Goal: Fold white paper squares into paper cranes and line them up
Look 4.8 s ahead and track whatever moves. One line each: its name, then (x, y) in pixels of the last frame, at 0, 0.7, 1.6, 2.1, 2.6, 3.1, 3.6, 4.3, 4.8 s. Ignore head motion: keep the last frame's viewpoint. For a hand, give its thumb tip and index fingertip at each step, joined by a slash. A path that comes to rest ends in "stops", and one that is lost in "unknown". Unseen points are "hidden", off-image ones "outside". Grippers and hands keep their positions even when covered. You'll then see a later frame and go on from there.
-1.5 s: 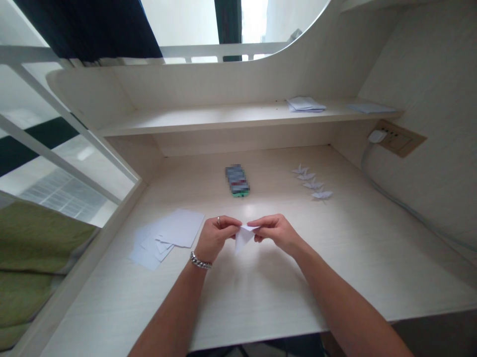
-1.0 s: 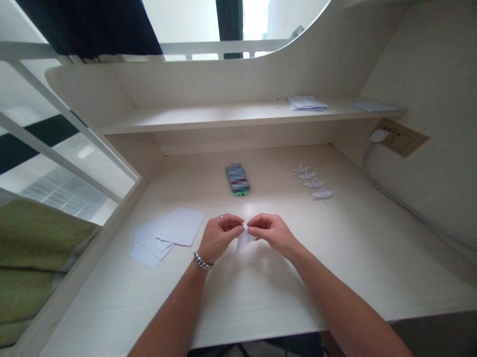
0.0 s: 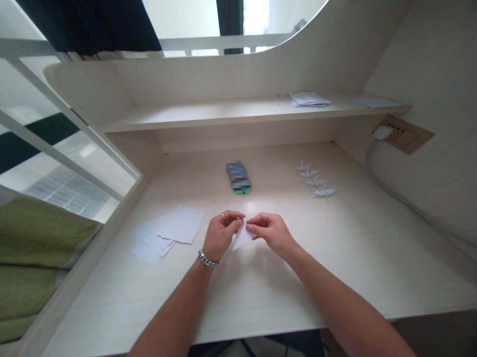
folded white paper square: (242, 235) (242, 233) (244, 233) (242, 235) (242, 230) (238, 222) (238, 222) (238, 224) (240, 228)

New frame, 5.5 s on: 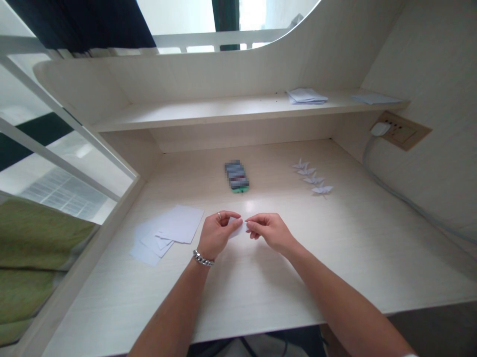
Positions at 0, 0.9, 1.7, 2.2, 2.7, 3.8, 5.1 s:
left hand: (244, 221)/(240, 218) (246, 222)/(242, 227) (244, 219)/(241, 227) (239, 217)/(237, 224) (247, 219)/(244, 231) (245, 220)/(243, 226) (236, 214)/(234, 218)
right hand: (245, 225)/(243, 227) (245, 227)/(248, 231) (245, 224)/(248, 232) (247, 220)/(250, 232) (245, 225)/(251, 233) (245, 224)/(250, 231) (250, 219)/(252, 227)

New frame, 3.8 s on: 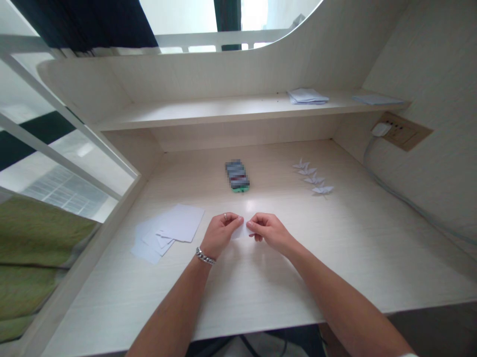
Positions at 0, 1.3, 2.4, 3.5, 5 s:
folded white paper square: (241, 231) (239, 222) (241, 225) (239, 218) (250, 214)
left hand: (245, 219)/(244, 225) (237, 213)/(234, 217) (238, 213)/(236, 218) (236, 211)/(234, 212) (246, 218)/(245, 222)
right hand: (246, 223)/(251, 230) (250, 218)/(252, 226) (254, 228)/(256, 231) (253, 218)/(252, 221) (251, 218)/(250, 220)

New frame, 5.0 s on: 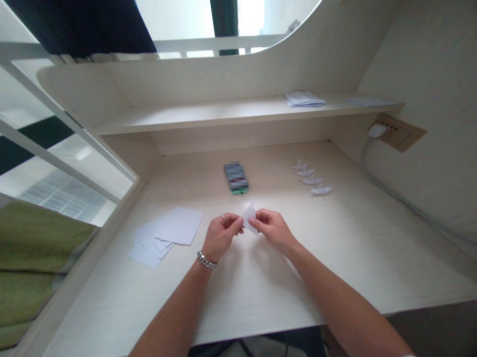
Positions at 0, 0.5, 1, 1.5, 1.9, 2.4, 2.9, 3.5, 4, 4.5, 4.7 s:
folded white paper square: (249, 216) (244, 219) (243, 219) (242, 227) (241, 228) (246, 217) (240, 214) (240, 214) (243, 216) (250, 215) (247, 220)
left hand: (245, 219)/(244, 224) (250, 225)/(246, 230) (249, 225)/(245, 226) (229, 210)/(227, 212) (232, 211)/(232, 216) (246, 218)/(243, 219) (240, 215)/(239, 214) (240, 217)/(240, 212) (242, 220)/(242, 215) (244, 220)/(244, 217) (237, 213)/(240, 211)
right hand: (249, 220)/(249, 222) (249, 222)/(248, 223) (248, 224)/(247, 226) (245, 227)/(248, 230) (245, 227)/(248, 231) (248, 222)/(243, 220) (246, 223)/(245, 217) (248, 219)/(246, 216) (253, 222)/(245, 212) (252, 215)/(251, 208) (253, 218)/(251, 210)

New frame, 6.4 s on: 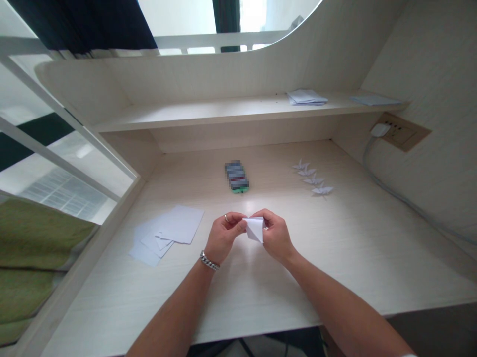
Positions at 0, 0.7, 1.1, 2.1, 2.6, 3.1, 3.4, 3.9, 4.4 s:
folded white paper square: (255, 228) (255, 231) (249, 227) (247, 219) (249, 225) stops
right hand: (252, 225)/(249, 222) (252, 228)/(250, 226) (251, 224)/(249, 222) (252, 216)/(251, 211) stops

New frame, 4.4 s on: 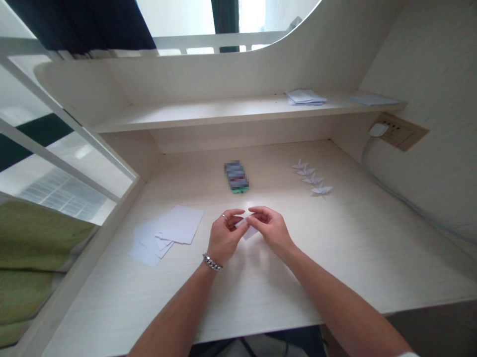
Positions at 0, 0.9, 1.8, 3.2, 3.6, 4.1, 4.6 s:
left hand: (251, 224)/(244, 213) (253, 226)/(246, 215) (252, 227)/(245, 215) (249, 221)/(244, 227) (244, 217)/(241, 223) (251, 222)/(246, 229) (255, 229)/(245, 238)

